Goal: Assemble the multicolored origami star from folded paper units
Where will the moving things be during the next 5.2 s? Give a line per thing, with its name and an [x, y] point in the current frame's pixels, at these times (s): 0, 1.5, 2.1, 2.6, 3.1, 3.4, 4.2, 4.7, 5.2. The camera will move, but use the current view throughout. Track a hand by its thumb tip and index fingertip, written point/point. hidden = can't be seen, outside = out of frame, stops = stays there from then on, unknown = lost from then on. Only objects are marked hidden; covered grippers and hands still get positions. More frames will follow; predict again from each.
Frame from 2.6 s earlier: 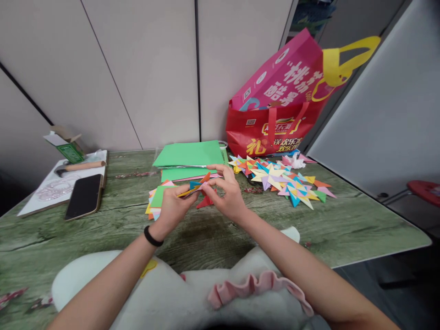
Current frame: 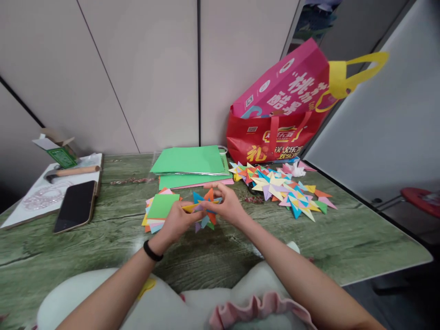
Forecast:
multicolored origami star: [203, 207] [204, 203] [200, 200] stops
left hand: [209, 211]/[201, 220] [205, 207]/[205, 207] [201, 205]/[202, 204] [198, 205]/[202, 198] [198, 205]/[201, 199] [198, 204]/[201, 198] [201, 206]/[203, 202] [205, 204]/[202, 210] [204, 204]/[202, 207]
right hand: [201, 203]/[205, 189] [208, 206]/[207, 194] [208, 199]/[208, 194] [203, 206]/[205, 209] [204, 205]/[204, 207] [204, 205]/[203, 208] [202, 205]/[201, 205] [202, 201]/[201, 202] [200, 201]/[199, 201]

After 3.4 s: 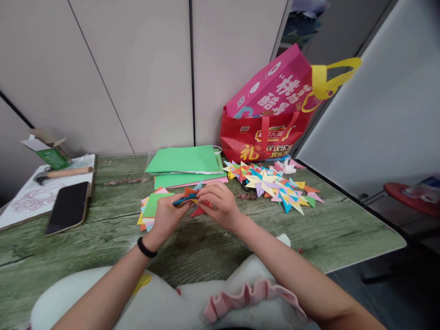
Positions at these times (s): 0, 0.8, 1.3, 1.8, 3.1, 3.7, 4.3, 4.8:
left hand: [193, 202]/[196, 196] [195, 203]/[197, 200] [199, 201]/[197, 207] [198, 201]/[196, 205] [198, 200]/[192, 211] [201, 204]/[196, 215] [200, 204]/[198, 210] [201, 204]/[195, 213]
right hand: [198, 202]/[197, 205] [196, 203]/[195, 202] [196, 198]/[196, 199] [195, 198]/[193, 199] [195, 195]/[200, 197] [193, 200]/[202, 181] [198, 201]/[195, 186] [199, 199]/[198, 186]

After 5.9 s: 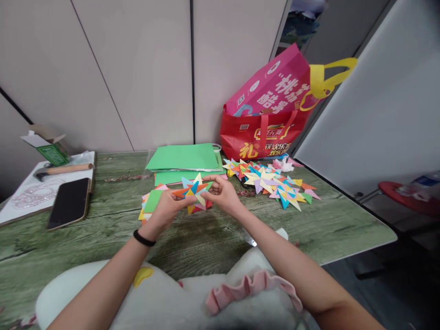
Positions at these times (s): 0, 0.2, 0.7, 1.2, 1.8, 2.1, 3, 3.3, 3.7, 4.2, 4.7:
multicolored origami star: [192, 192] [193, 191] [193, 191] [193, 192] [193, 193] [194, 194] [194, 194] [194, 194] [194, 194] [195, 194] [199, 200]
right hand: [200, 195]/[202, 182] [202, 192]/[205, 179] [201, 195]/[197, 191] [200, 196]/[195, 196] [200, 193]/[199, 192] [198, 193]/[198, 194] [197, 194]/[197, 196] [197, 194]/[197, 194] [197, 194]/[196, 194] [197, 192]/[198, 194] [199, 198]/[203, 189]

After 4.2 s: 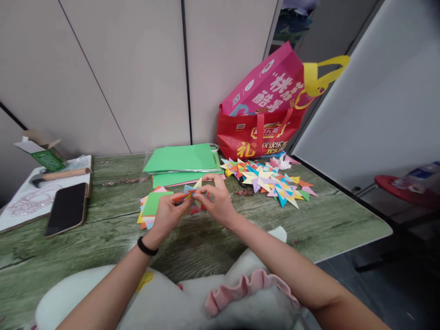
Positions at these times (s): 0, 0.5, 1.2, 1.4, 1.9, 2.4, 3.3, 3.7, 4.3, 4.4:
left hand: [196, 199]/[198, 197] [202, 207]/[201, 204] [197, 197]/[195, 196] [196, 198]/[194, 199] [197, 200]/[195, 200] [196, 201]/[193, 207] [194, 201]/[198, 194] stops
right hand: [195, 194]/[195, 196] [196, 200]/[200, 190] [195, 204]/[198, 186] [197, 201]/[201, 189] [200, 200]/[201, 184] [199, 193]/[201, 184] [196, 199]/[194, 197] [194, 200]/[196, 202] [194, 197]/[192, 196] [194, 197]/[192, 196]

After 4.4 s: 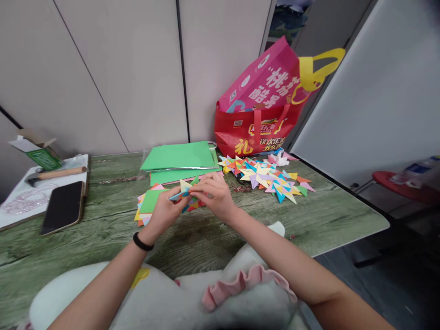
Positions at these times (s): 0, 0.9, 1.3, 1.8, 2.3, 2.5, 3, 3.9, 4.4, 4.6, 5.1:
left hand: [192, 196]/[194, 193] [195, 198]/[193, 202] [197, 200]/[194, 206] [191, 193]/[188, 196] [192, 194]/[191, 192] [194, 196]/[193, 195] [190, 195]/[193, 191] [195, 200]/[195, 199] [196, 200]/[192, 204] [196, 201]/[185, 210] [198, 199]/[190, 208]
right hand: [190, 192]/[189, 192] [191, 190]/[194, 192] [191, 193]/[199, 184] [193, 195]/[195, 178] [195, 196]/[197, 182] [195, 194]/[198, 183] [196, 190]/[196, 191] [193, 193]/[193, 193] [193, 193]/[192, 192] [192, 193]/[191, 195] [193, 194]/[192, 190]

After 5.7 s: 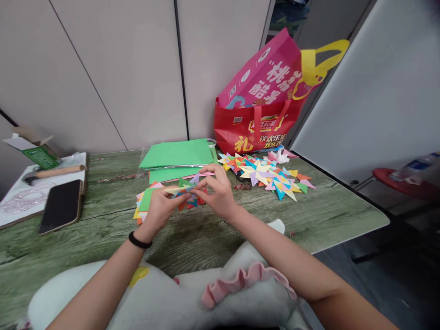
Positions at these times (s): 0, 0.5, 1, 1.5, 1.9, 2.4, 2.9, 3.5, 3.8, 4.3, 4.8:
left hand: [194, 195]/[191, 196] [190, 193]/[190, 189] [192, 192]/[188, 196] [188, 192]/[188, 194] [188, 193]/[188, 197] [192, 193]/[189, 190] [193, 195]/[190, 196] [196, 199]/[192, 201] [196, 200]/[192, 198] [189, 191]/[183, 190] [188, 190]/[185, 194]
right hand: [193, 188]/[197, 190] [190, 190]/[192, 192] [191, 185]/[191, 191] [190, 186]/[191, 187] [189, 189]/[187, 191] [188, 188]/[188, 189] [188, 185]/[195, 190] [187, 194]/[191, 185] [189, 193]/[190, 185] [187, 199]/[190, 183] [196, 189]/[196, 174]

